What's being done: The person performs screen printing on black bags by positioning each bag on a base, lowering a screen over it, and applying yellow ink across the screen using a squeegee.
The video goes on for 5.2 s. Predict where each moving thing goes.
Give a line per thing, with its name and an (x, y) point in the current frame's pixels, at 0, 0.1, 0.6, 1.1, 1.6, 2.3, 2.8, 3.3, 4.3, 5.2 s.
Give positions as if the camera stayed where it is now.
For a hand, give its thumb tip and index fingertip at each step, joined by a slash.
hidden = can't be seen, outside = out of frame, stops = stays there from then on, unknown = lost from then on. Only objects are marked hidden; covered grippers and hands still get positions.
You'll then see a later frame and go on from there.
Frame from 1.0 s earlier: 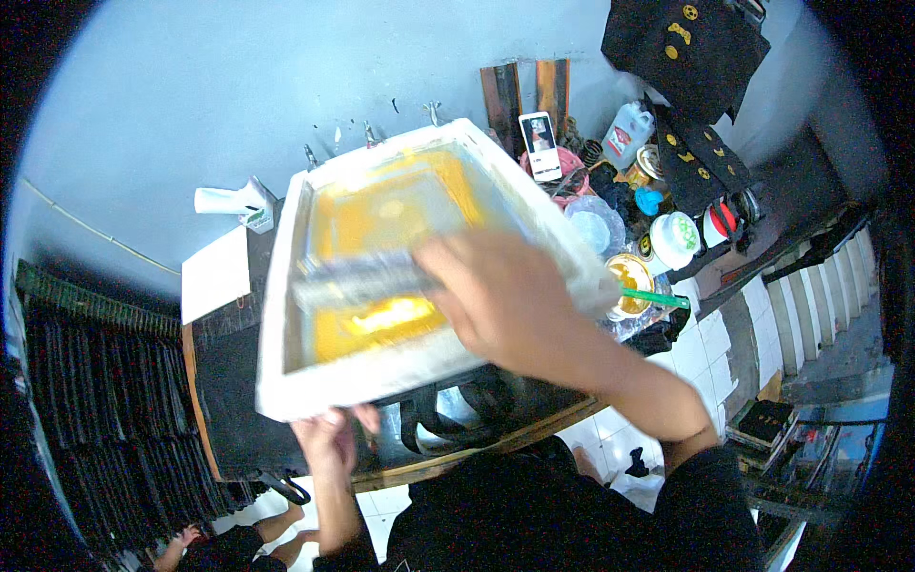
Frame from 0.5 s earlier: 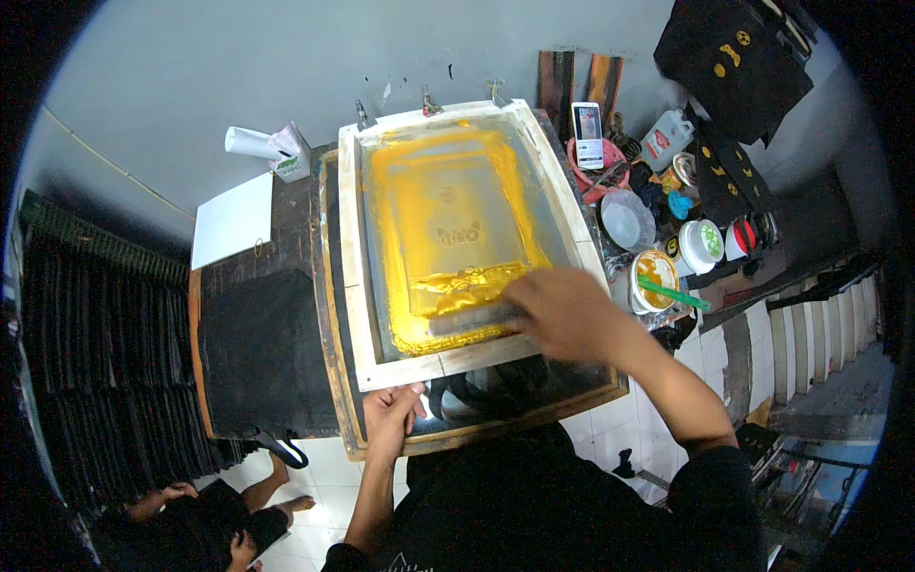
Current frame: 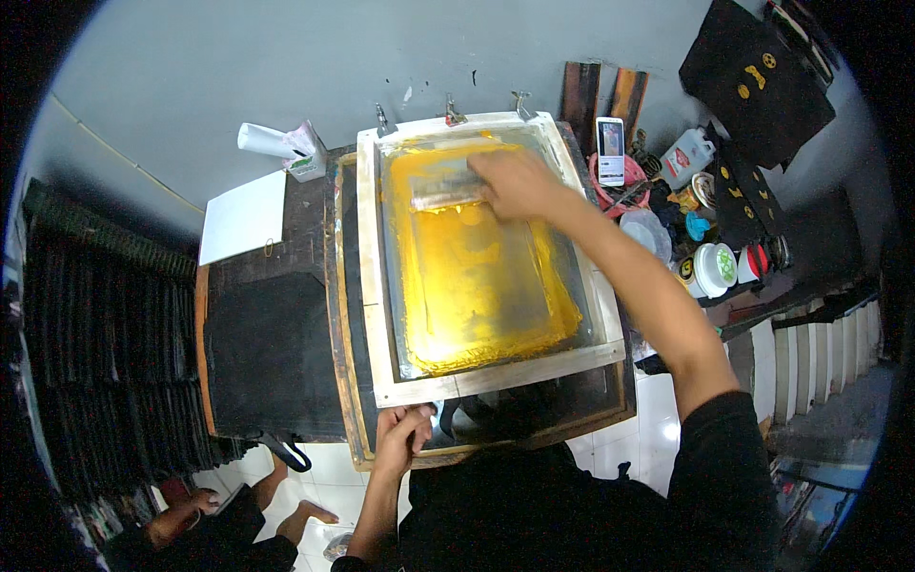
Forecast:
white wooden screen printing frame: (483, 257) (479, 257) (475, 253) (475, 253) (480, 253) (491, 170) (475, 66) (452, 63) (503, 70) (483, 253)
squeegee: (457, 189) (456, 167) (456, 177) (459, 263) (485, 345) (486, 12) outside outside outside (476, 366)
black tote bag: (493, 415) (493, 415) (493, 415) (493, 415) (493, 415) (476, 277) (420, 277) (344, 272) hidden hidden
black tote bag: hidden hidden hidden hidden hidden hidden (586, 290) (519, 280) (521, 254) (497, 411)
left hand: (424, 408)/(431, 413) (413, 411)/(432, 411) (415, 230)/(407, 207) (439, 277)/(428, 257) (440, 395)/(411, 343) (388, 309)/(343, 299) (290, 308)/(286, 313) (517, 209)/(480, 167) (549, 167)/(497, 129) (441, 398)/(441, 409)
right hand: (488, 195)/(481, 176) (481, 167)/(469, 147) (474, 188)/(478, 167) (492, 267)/(495, 248) (515, 355)/(509, 341) (580, 46)/(578, 13) outside outside outside (522, 365)/(513, 349)

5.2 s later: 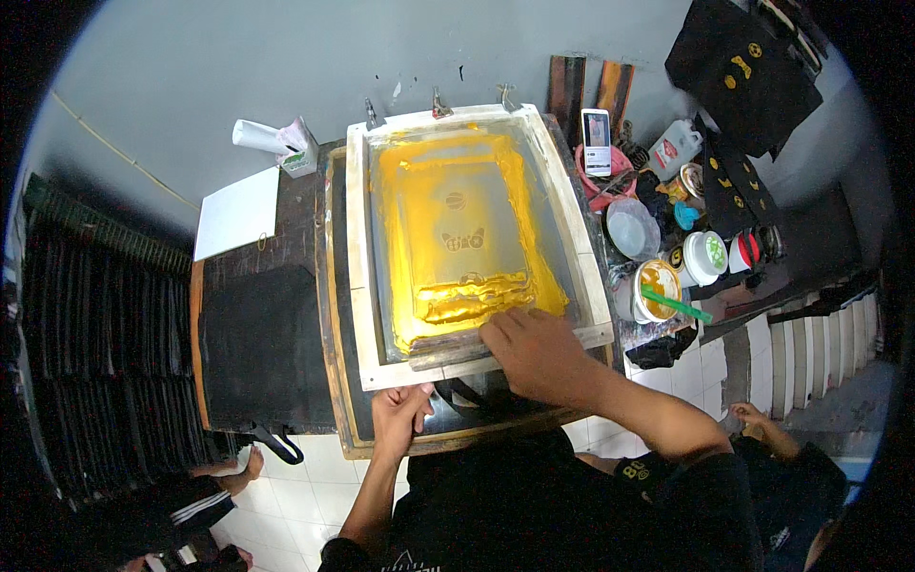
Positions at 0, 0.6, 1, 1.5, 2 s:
squeegee: (460, 347) (430, 143) (439, 166) (441, 245) (464, 328)
left hand: (429, 383)/(429, 395) (412, 394)/(430, 389) (399, 265)/(398, 251) (422, 259)/(413, 238) (440, 376)/(412, 329)
right hand: (507, 346)/(497, 330) (453, 147)/(446, 123) (458, 172)/(463, 151) (466, 256)/(477, 233) (496, 339)/(494, 328)

